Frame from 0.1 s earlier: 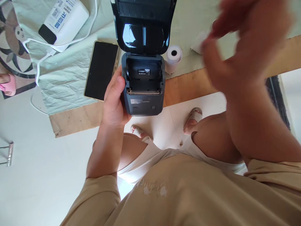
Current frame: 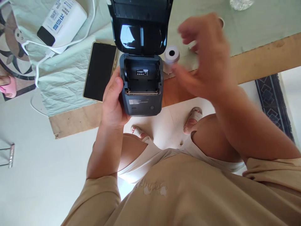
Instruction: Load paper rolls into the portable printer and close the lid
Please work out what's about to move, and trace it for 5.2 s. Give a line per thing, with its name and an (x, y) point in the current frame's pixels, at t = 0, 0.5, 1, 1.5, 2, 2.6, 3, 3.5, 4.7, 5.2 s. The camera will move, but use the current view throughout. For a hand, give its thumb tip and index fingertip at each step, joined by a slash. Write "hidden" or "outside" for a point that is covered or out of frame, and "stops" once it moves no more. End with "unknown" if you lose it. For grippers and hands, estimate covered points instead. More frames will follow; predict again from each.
black portable printer: (142, 78) (132, 75) (139, 77) (137, 82) (138, 78) (141, 74) (141, 77) (142, 80) (145, 78) (140, 78)
small white paper roll: (171, 58) (178, 45) (159, 55) (139, 66) (136, 78) (144, 86) (146, 103) (146, 106) (150, 104) (144, 107)
left hand: (118, 69)/(134, 62) (107, 69)/(128, 67) (115, 73)/(130, 66) (127, 83)/(129, 68) (121, 82)/(131, 71) (141, 98)/(132, 67) (140, 97)/(129, 65) (131, 92)/(133, 65) unknown
right hand: (182, 67)/(178, 36) (178, 60)/(178, 24) unknown

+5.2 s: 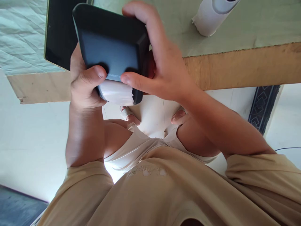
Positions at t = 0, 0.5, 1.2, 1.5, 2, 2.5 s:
black portable printer: (114, 53) (111, 54) (109, 58) (110, 56) stops
left hand: (103, 64)/(102, 34) (86, 71)/(99, 38) (91, 68)/(104, 44) (92, 69)/(102, 45) (68, 56)/(102, 32) (77, 40)/(103, 40)
right hand: (121, 76)/(122, 16) (117, 80)/(114, 18) (117, 82)/(106, 18) (116, 81)/(108, 18) (117, 82)/(109, 17) (115, 91)/(106, 25)

